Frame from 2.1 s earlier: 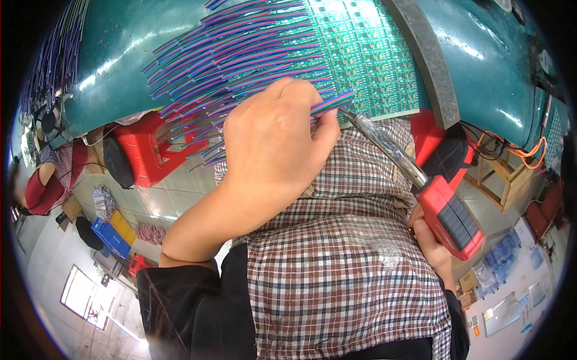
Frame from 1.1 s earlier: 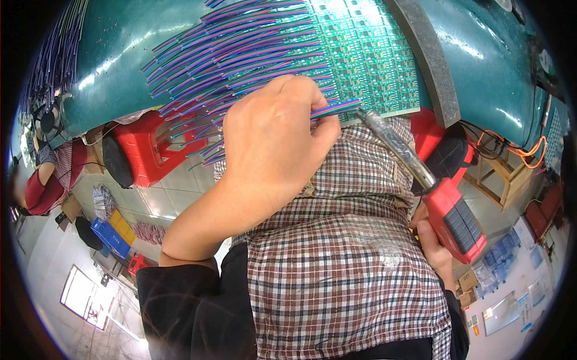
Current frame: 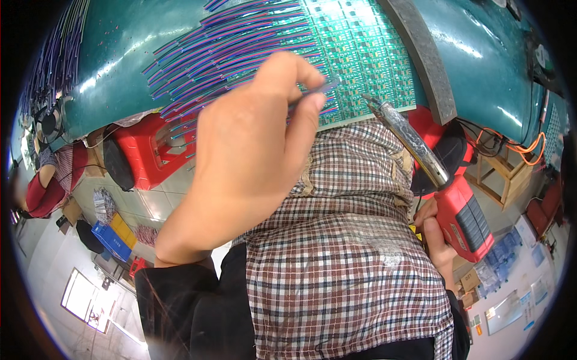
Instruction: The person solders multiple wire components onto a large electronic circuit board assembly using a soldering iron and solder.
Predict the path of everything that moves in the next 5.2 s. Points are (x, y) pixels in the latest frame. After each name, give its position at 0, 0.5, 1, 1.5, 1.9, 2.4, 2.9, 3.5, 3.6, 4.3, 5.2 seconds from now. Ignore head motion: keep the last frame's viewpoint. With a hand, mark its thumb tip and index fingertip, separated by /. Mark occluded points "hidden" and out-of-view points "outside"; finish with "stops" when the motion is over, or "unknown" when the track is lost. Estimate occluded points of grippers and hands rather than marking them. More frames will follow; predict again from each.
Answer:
red soldering gun: (448, 187) (433, 190) (427, 188) (428, 189) (429, 192) (432, 194) (429, 194) (447, 190) (449, 189) (468, 131) (445, 115)
multicolored ribbon wire: (302, 97) (321, 115) (323, 113) (326, 111) (327, 109) (327, 105) (327, 102) (328, 104) (328, 104) (285, 14) (308, 26)
left hand: (315, 99)/(302, 102) (331, 116)/(307, 122) (327, 114)/(307, 122) (327, 114)/(307, 124) (326, 116)/(307, 123) (325, 117)/(308, 119) (326, 119)/(309, 117) (329, 120)/(308, 118) (330, 119)/(309, 119) (310, 1)/(289, 7) (319, 13)/(296, 22)
right hand: (419, 221)/(419, 218) (406, 228)/(412, 213) (403, 228)/(409, 211) (403, 229)/(409, 214) (405, 229)/(411, 214) (406, 232)/(411, 216) (405, 231)/(410, 215) (415, 224)/(416, 216) (419, 223)/(418, 219) (437, 172)/(437, 160) (418, 160)/(421, 164)

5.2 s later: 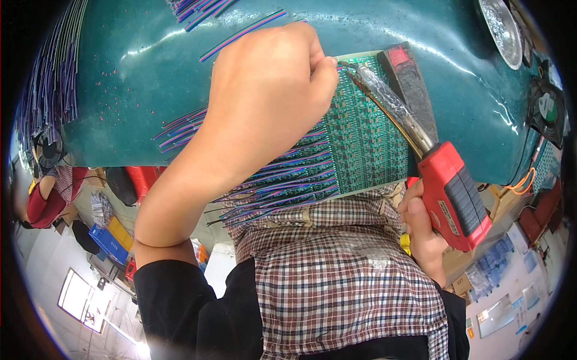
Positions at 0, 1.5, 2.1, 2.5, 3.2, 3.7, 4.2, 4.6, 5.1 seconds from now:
red soldering gun: (435, 157) (443, 174) (448, 178) (442, 179) (459, 181) (459, 178) (467, 173) (465, 174) (443, 171)
multicolored ribbon wire: (314, 70) (316, 81) (319, 85) (316, 83) (300, 79) (287, 77) stops
multicolored ribbon wire: (243, 32) (243, 32) (243, 32) (243, 32) (273, 29) (294, 28) (300, 48) (305, 65) (313, 84)
left hand: (326, 59)/(303, 68) (327, 71)/(306, 76) (330, 74)/(308, 76) (332, 75)/(308, 77) (324, 65)/(298, 64) (282, 35)/(266, 36) (275, 6)/(263, 4) (333, 61)/(309, 60) (333, 72)/(309, 74)
right hand: (405, 199)/(408, 200) (409, 215)/(416, 207) (410, 219)/(420, 208) (408, 219)/(418, 212) (420, 222)/(423, 214) (423, 216)/(423, 213) (430, 211)/(429, 205) (426, 212)/(427, 204) (409, 212)/(417, 189)

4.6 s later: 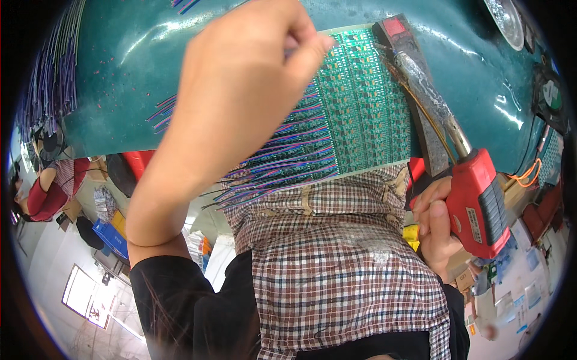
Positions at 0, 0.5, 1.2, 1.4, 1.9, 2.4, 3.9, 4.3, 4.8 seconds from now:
red soldering gun: (468, 162) (446, 158) (440, 150) (446, 151) (445, 152) (446, 157) (453, 159) (458, 157) (458, 161)
multicolored ribbon wire: (293, 47) (303, 66) (307, 64) (310, 62) (311, 61) (306, 62) (313, 59) (286, 56) (286, 56)
multicolored ribbon wire: hidden hidden hidden hidden hidden hidden hidden (281, 10) (296, 61)
left hand: (323, 42)/(298, 42) (324, 54)/(300, 57) (328, 51)/(302, 58) (329, 51)/(303, 57) (336, 51)/(308, 56) (328, 55)/(303, 58) (325, 53)/(301, 53) (273, 11)/(255, 12) (312, 53)/(300, 46)
right hand: (428, 202)/(429, 194) (409, 202)/(418, 177) (410, 195)/(413, 192) (413, 194)/(417, 189) (416, 196)/(420, 188) (413, 199)/(419, 186) (413, 203)/(419, 193) (420, 201)/(424, 191) (421, 204)/(425, 193)

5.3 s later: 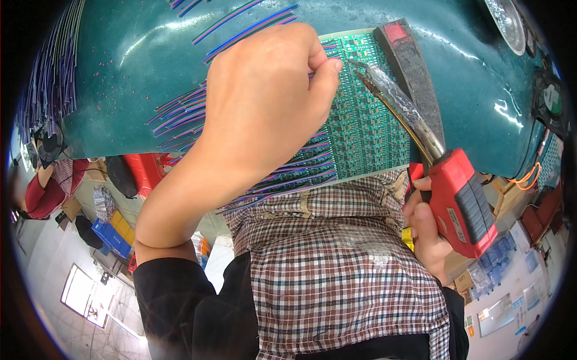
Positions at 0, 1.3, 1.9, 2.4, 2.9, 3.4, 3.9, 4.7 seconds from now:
red soldering gun: (443, 163) (442, 169) (444, 168) (438, 171) (452, 171) (457, 170) (456, 172) (437, 172)
multicolored ribbon wire: (313, 74) (317, 76) (317, 74) (315, 75) (311, 72) (287, 70) (287, 70) hidden
multicolored ribbon wire: (251, 29) (251, 29) (251, 29) (251, 29) (251, 29) (273, 1) (272, 6) (310, 85)
left hand: (327, 66)/(306, 67) (327, 66)/(308, 67) (326, 65)/(308, 64) (327, 66)/(307, 64) (323, 61)/(302, 56) (271, 10)/(256, 10) (264, 2)/outside (327, 69)/(303, 78)
right hand: (409, 206)/(417, 188) (410, 207)/(415, 205) (407, 210)/(416, 202) (406, 210)/(417, 201) (414, 211)/(421, 203) (418, 211)/(422, 203) (418, 209)/(421, 203) (405, 210)/(410, 204)

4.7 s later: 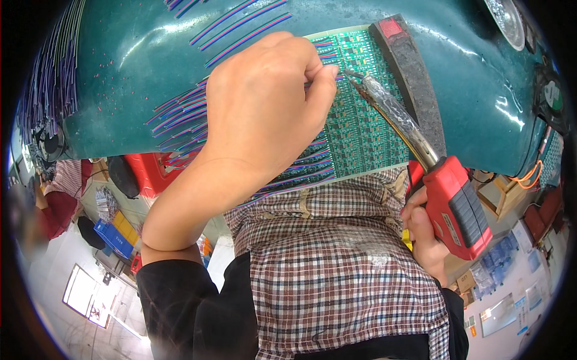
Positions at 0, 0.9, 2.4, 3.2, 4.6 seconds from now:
red soldering gun: (438, 171) (442, 172) (438, 175) (440, 174) (539, 186)
multicolored ribbon wire: (309, 84) (313, 84) (320, 81) (322, 82) (291, 79)
multicolored ribbon wire: (247, 38) (247, 38) (247, 38) (247, 38) outside
left hand: (325, 68)/(302, 77) (325, 72)/(302, 79) (324, 72)/(304, 79) (328, 73)/(306, 78) (277, 2)/(261, 1)
right hand: (406, 209)/(411, 203) (405, 211)/(414, 204) (405, 215)/(413, 203) (410, 208)/(411, 209) (494, 206)/(498, 183)

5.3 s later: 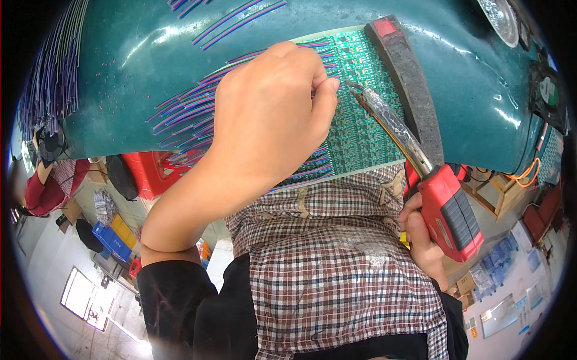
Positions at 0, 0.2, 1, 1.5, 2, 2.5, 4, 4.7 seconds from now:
red soldering gun: (433, 178) (431, 176) (431, 178) (433, 180) (435, 181) (431, 179) (446, 182) (446, 183)
multicolored ribbon wire: (315, 91) (316, 89) (318, 92) (320, 92) (322, 93) (322, 94) (326, 91) (292, 97)
left hand: (327, 80)/(307, 87) (327, 79)/(306, 86) (327, 83)/(309, 86) (327, 82)/(309, 86) (327, 85)/(310, 88) (328, 86)/(310, 88) (329, 86)/(311, 89) (266, 16)/(250, 9)
right hand: (397, 217)/(402, 204) (396, 216)/(401, 203) (395, 218)/(401, 206) (396, 219)/(403, 206) (396, 221)/(405, 207) (395, 221)/(401, 208) (412, 216)/(415, 205) (412, 217)/(415, 205)

